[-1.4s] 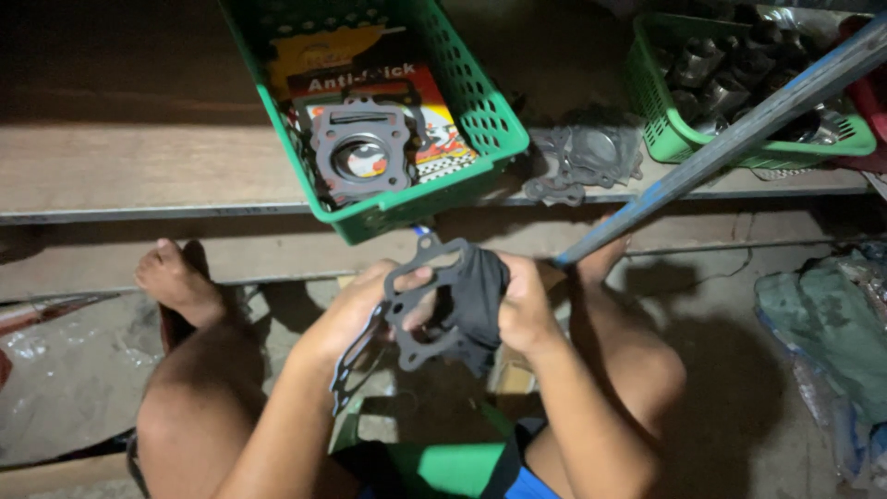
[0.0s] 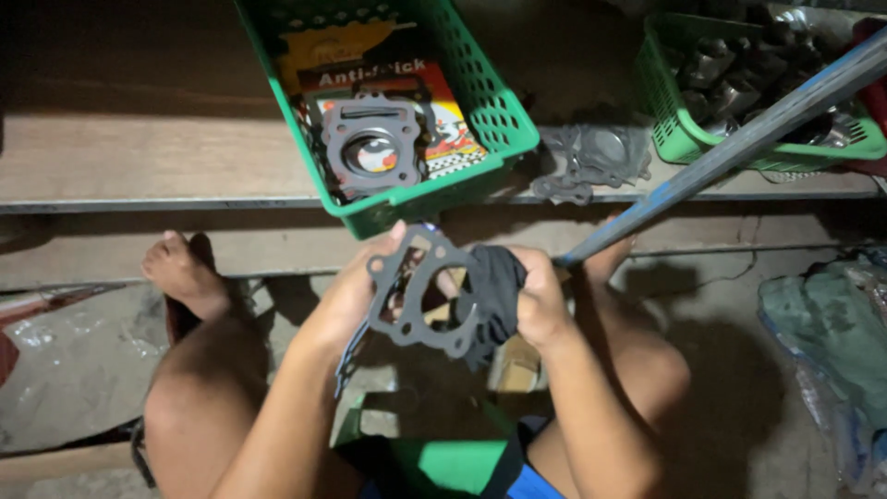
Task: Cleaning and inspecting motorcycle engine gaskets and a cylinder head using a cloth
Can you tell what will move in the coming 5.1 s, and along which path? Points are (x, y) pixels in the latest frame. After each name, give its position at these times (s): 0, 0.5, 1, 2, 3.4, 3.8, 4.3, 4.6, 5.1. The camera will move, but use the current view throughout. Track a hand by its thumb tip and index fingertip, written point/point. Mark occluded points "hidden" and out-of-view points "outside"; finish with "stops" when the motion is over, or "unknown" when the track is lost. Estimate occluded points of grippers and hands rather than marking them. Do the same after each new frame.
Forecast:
dark gray metal head gasket: (427, 294) (423, 293) (442, 323) (472, 343) (463, 329) (466, 330) (455, 284) (458, 308) (468, 348)
thin light silver gasket: (351, 355) (359, 356) (376, 352) (397, 352) (394, 344) (394, 347) (381, 332) (371, 354) (376, 368)
dark gray cloth: (495, 298) (483, 287) (502, 277) (483, 288) (475, 288) (479, 292) (523, 273) (506, 279) (495, 290)
left hand: (403, 218)/(419, 256) (439, 247)/(442, 285) (455, 275)/(462, 300) (449, 295)/(436, 312) (432, 278)/(432, 289) (440, 289)/(434, 299) (410, 250)/(406, 273) (424, 301)/(404, 320) (450, 320)/(441, 327)
right hand: (475, 287)/(491, 288) (438, 293)/(459, 282) (478, 270)/(493, 259) (466, 273)/(484, 290) (465, 282)/(469, 281) (456, 278)/(468, 292) (503, 251)/(503, 232) (495, 259)/(501, 282) (492, 282)/(476, 271)

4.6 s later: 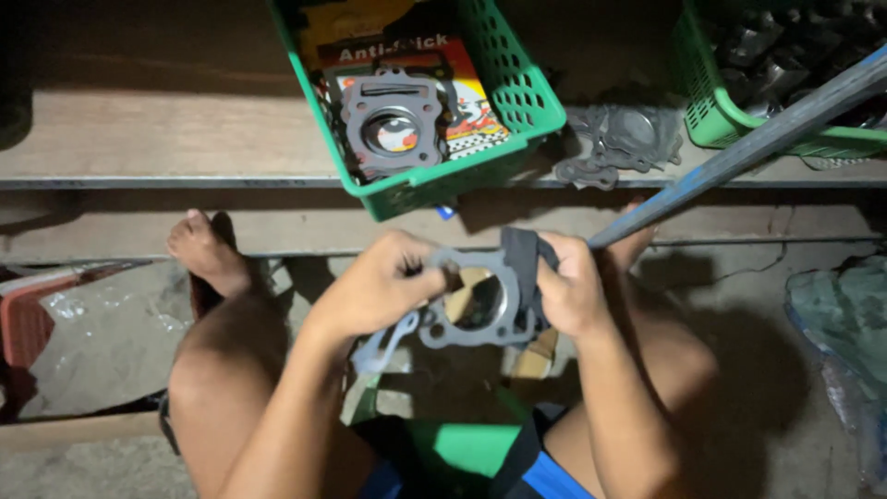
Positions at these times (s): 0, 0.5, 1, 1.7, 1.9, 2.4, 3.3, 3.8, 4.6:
dark gray metal head gasket: (474, 297) (483, 338) (462, 299) (446, 352) (459, 354) (463, 313) (487, 306) (486, 291) (473, 227)
thin light silver gasket: (387, 340) (391, 355) (384, 336) (389, 352) (400, 355) (395, 339) (397, 344) (408, 336) (406, 325)
dark gray cloth: (524, 269) (511, 281) (524, 282) (496, 290) (498, 290) (512, 284) (512, 263) (521, 255) (530, 268)
left hand: (441, 289)/(420, 308) (466, 309)/(457, 315) (441, 276)/(428, 305) (446, 306)/(421, 328) (461, 313)/(444, 330) (450, 272)/(439, 297) (453, 287)/(434, 314) (461, 274)/(434, 303) (456, 250)/(444, 268)
right hand: (513, 249)/(518, 273) (509, 272)/(493, 261) (510, 254)/(503, 239) (491, 290)/(474, 271) (488, 286)/(476, 276) (497, 279)/(487, 251) (495, 248)/(505, 271) (500, 239)/(512, 263) (548, 226)/(537, 240)

